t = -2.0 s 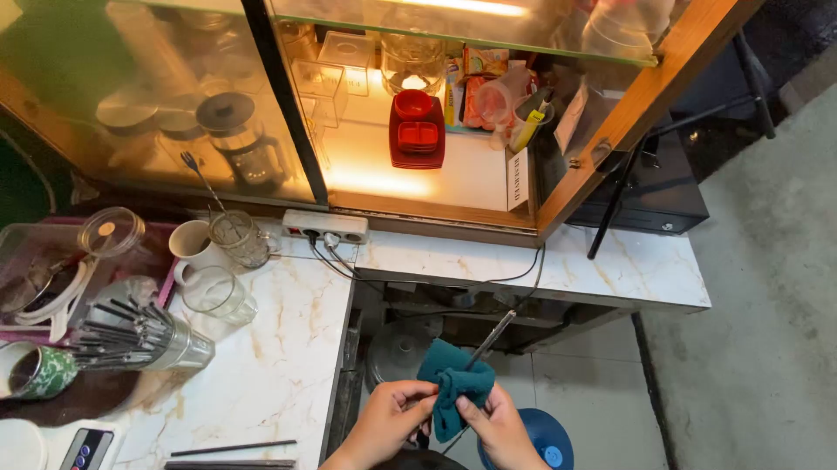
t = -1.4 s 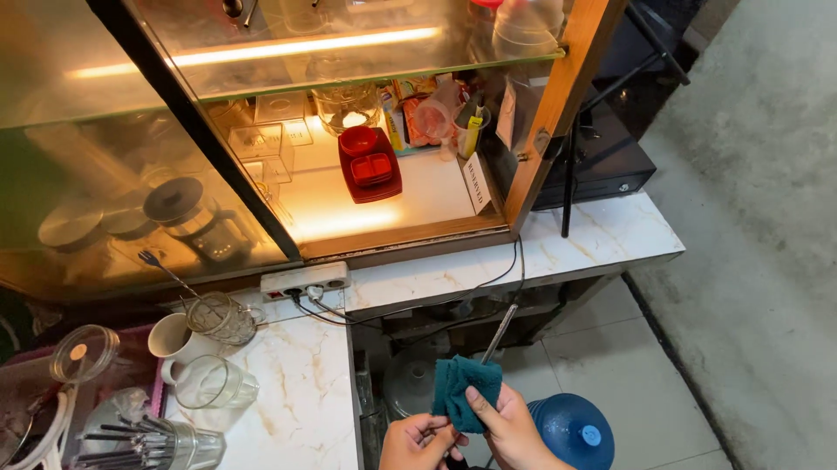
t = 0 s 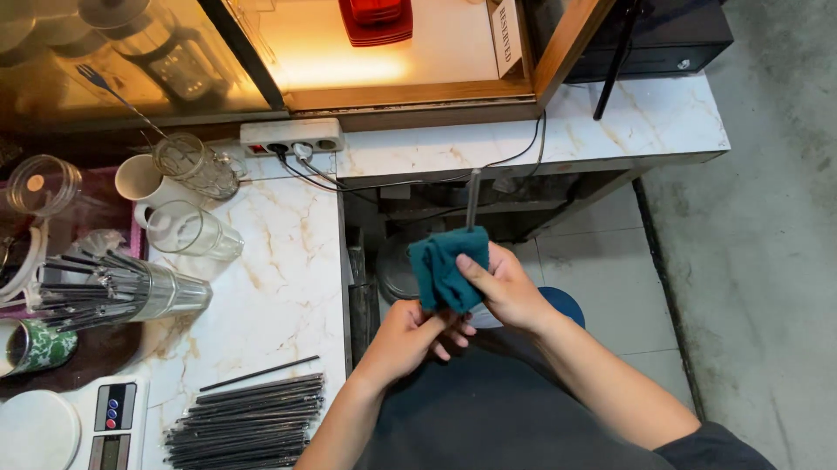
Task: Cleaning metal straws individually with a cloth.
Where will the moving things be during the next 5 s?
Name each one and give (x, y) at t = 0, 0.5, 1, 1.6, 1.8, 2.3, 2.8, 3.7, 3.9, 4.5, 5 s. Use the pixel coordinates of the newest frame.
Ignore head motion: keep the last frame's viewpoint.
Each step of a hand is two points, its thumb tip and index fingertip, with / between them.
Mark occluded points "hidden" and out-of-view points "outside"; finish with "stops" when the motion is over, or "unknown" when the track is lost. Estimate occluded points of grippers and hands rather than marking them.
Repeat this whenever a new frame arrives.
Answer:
teal cloth: (449, 268) (438, 335) (471, 295) (423, 286) (436, 258) (470, 229) (441, 251) (432, 269) (426, 273) (428, 304) (434, 294)
dark metal straw: (468, 244) (427, 302) (321, 248) (432, 262) (405, 280) (69, 359) (78, 327) hidden hidden hidden hidden
dark metal straw: (259, 373) (259, 373) (259, 373) (259, 373) (259, 373) (259, 373) (259, 373) (250, 363) (264, 308) (435, 270) (443, 265)
left hand: (448, 305)/(465, 317) (390, 273)/(407, 282) (268, 280)/(283, 270) (393, 308)/(392, 310) (380, 315)/(378, 314) (16, 429)/(16, 417) (56, 343)/(51, 341) (229, 371)/(231, 370) (257, 333)/(250, 328) (398, 312)/(394, 303) (410, 313)/(411, 304)
right hand: (466, 261)/(452, 267) (433, 311)/(414, 316) (491, 280)/(468, 282) (423, 276)/(398, 269) (435, 246)/(410, 242) (472, 216)/(452, 210) (441, 241)/(423, 231) (441, 268)/(428, 263) (440, 272)/(424, 265) (426, 286)/(409, 273) (433, 273)/(423, 277)

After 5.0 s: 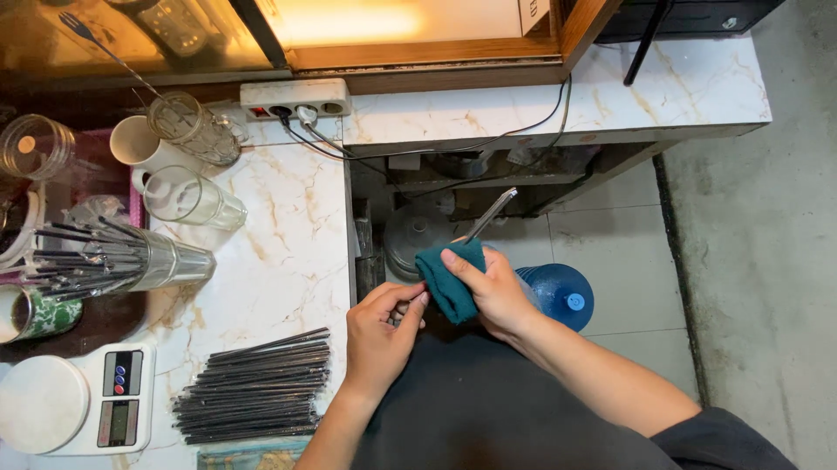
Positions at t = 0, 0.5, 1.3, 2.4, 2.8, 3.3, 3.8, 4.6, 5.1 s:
teal cloth: (450, 278) (512, 199) (448, 302) (450, 309) (455, 297) (447, 293) (441, 269) (491, 214) (453, 252)
dark metal straw: (460, 248) (445, 260) (440, 292) (79, 272) hidden hidden hidden hidden hidden
dark metal straw: hidden hidden hidden hidden hidden (258, 291) (438, 245) (445, 250) (461, 229)
left hand: (423, 297)/(425, 288) (418, 299)/(420, 288) (395, 266)/(405, 252) (67, 277)/(71, 279) (146, 298)/(113, 294) (247, 314)/(247, 305) (410, 283)/(409, 263) (415, 295)/(418, 291) (425, 278)/(432, 273)
right hand: (449, 256)/(438, 259) (524, 175)/(505, 181) (427, 290)/(436, 301) (432, 295)/(423, 299) (444, 276)/(433, 281) (446, 263)/(431, 272) (438, 249)/(430, 247) (492, 195)/(480, 197) (462, 227)/(448, 227)

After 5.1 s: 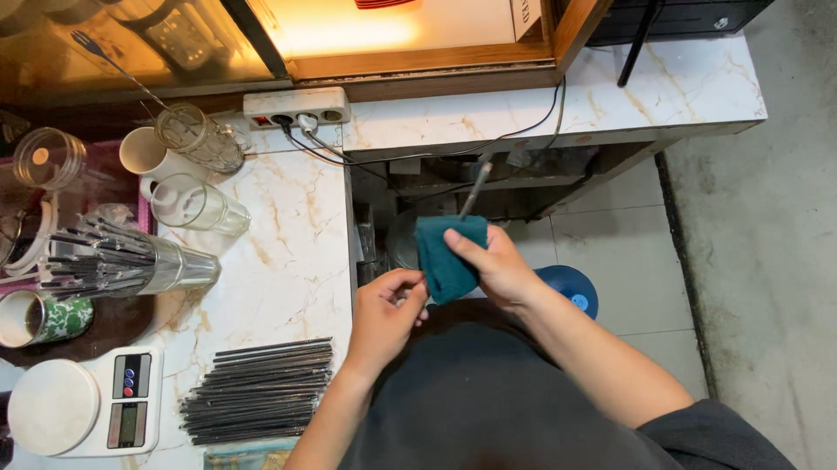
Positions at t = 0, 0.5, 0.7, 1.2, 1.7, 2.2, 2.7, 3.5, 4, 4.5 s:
teal cloth: (449, 256) (436, 285) (436, 308) (438, 263) (427, 249) (476, 202) (435, 237) (418, 313) (391, 335) (395, 331)
dark metal straw: (455, 232) (431, 268) (402, 243) (362, 186) (435, 211) (429, 235) (436, 212) (351, 265) (221, 319) (56, 306)
left hand: (421, 282)/(428, 277) (417, 230)/(423, 229) (384, 209)/(394, 216) (333, 229)/(329, 225) (398, 261)/(397, 255) (405, 272)/(402, 267) (410, 257)/(418, 258) (329, 250)/(343, 256) (166, 310)/(192, 303) outside/(6, 309)
right hand: (456, 230)/(443, 231) (417, 274)/(428, 282) (420, 294)/(433, 301) (442, 246)/(420, 249) (421, 238)/(411, 232) (473, 183)/(461, 183) (440, 215)/(425, 210) (399, 306)/(417, 313) (370, 334)/(383, 334) (376, 325)/(387, 332)

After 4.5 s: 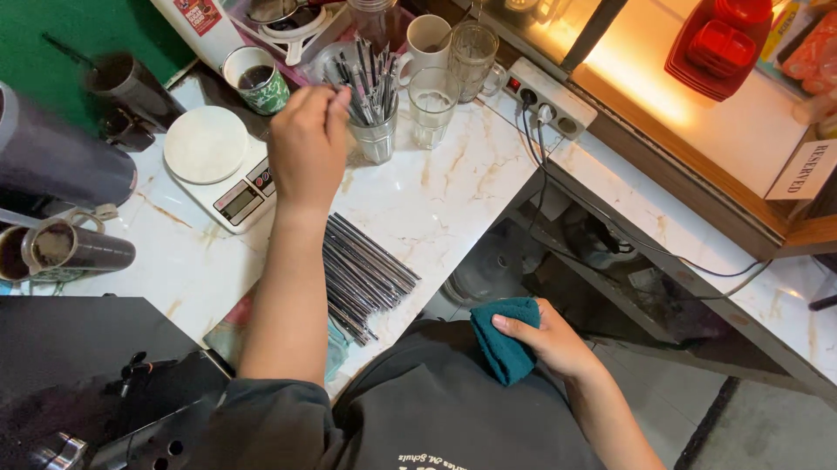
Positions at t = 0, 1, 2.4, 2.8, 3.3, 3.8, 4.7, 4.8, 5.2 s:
teal cloth: (505, 338) (522, 336) (606, 315) (660, 317) (653, 319) (606, 334) (595, 405) (595, 424) (619, 380)
dark metal straw: hidden (396, 237) (630, 305) (618, 311) (612, 258) (624, 323) (584, 309) (579, 293) (659, 316)
left hand: (332, 88)/(335, 91) (374, 225)/(377, 226) (581, 313)/(582, 309) (580, 317)/(584, 312) (560, 277)/(566, 268) (592, 301)/(600, 295) (588, 260)/(583, 279) (572, 238)/(573, 255) (599, 322)/(601, 317)
right hand: (498, 320)/(494, 332) (518, 318)/(507, 320) (622, 297)/(600, 300) (686, 301)/(656, 293) (684, 314)/(656, 300) (623, 311)/(600, 320) (584, 385)/(592, 403) (583, 396)/(601, 416) (658, 386)/(617, 354)

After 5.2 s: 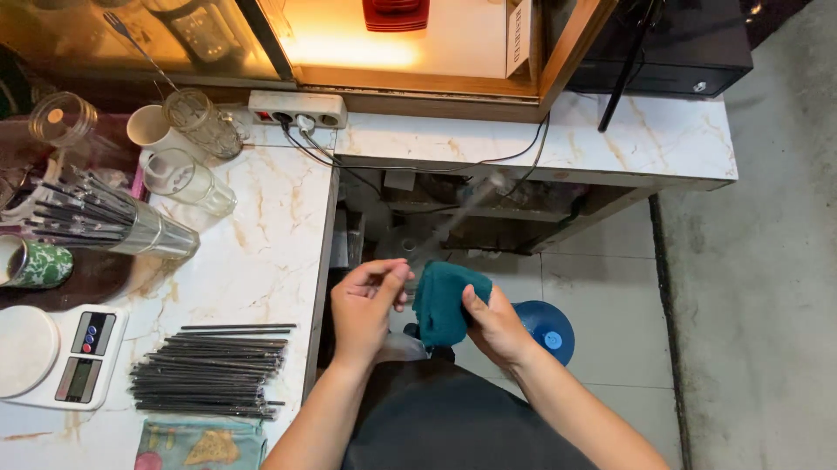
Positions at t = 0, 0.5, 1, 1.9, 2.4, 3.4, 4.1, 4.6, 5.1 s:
teal cloth: (449, 302) (456, 315) (505, 275) (476, 316) (570, 257) (468, 355) (493, 367) (458, 313) (482, 254)
dark metal straw: (441, 231) (478, 288) (462, 289) (507, 285) (446, 276) (463, 320) (403, 269) (463, 286) (400, 278)
left hand: (401, 269)/(404, 262) (429, 319)/(432, 310) (423, 317)/(426, 304) (454, 311)/(453, 307) (395, 290)/(400, 300) (454, 284)/(464, 284) (372, 238)/(383, 248) (415, 292)/(425, 285) (355, 286)/(368, 283)
right hand: (469, 287)/(442, 280) (454, 285)/(447, 294) (517, 245)/(487, 253) (478, 283)/(464, 292) (594, 227)/(555, 230) (446, 327)/(467, 349) (464, 347)/(488, 358) (463, 290)/(430, 286) (492, 219)/(469, 232)

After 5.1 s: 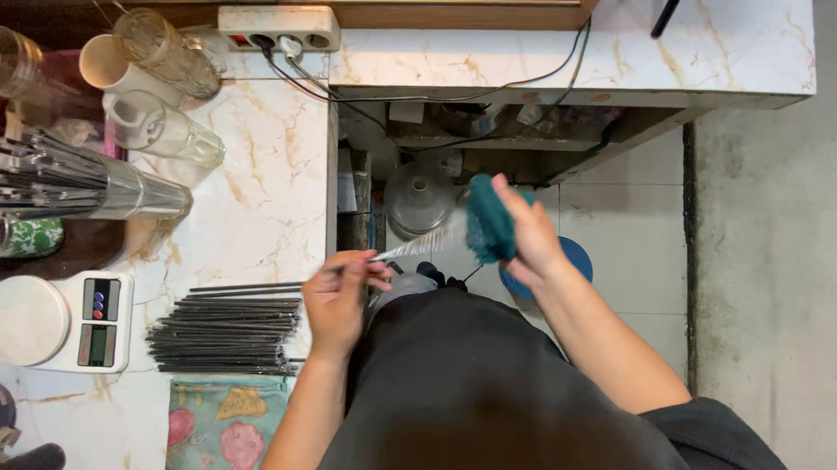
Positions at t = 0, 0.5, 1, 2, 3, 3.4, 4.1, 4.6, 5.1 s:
teal cloth: (493, 218) (460, 221) (433, 255) (424, 276) (439, 257) (530, 193) (454, 298) (432, 326) (449, 254)
dark metal straw: (403, 249) outside hidden hidden hidden hidden hidden hidden hidden
dark metal straw: (249, 286) (249, 286) (249, 286) (248, 243) (437, 249) (397, 235) (449, 283) (405, 225) (421, 186)
left hand: (353, 262)/(368, 256) outside (112, 218)/(73, 201) (222, 272)/(221, 259) (396, 279)/(398, 275) (359, 274)/(366, 270) (420, 246)/(436, 239) (395, 172)/(407, 192) (369, 209)/(372, 202)
right hand: (504, 179)/(478, 194) (459, 187)/(440, 199) (424, 223)/(417, 249) (428, 256)/(414, 257) (440, 225)/(420, 238) (551, 162)/(509, 171) (432, 273)/(428, 282) (399, 308)/(406, 323) (457, 240)/(427, 228)

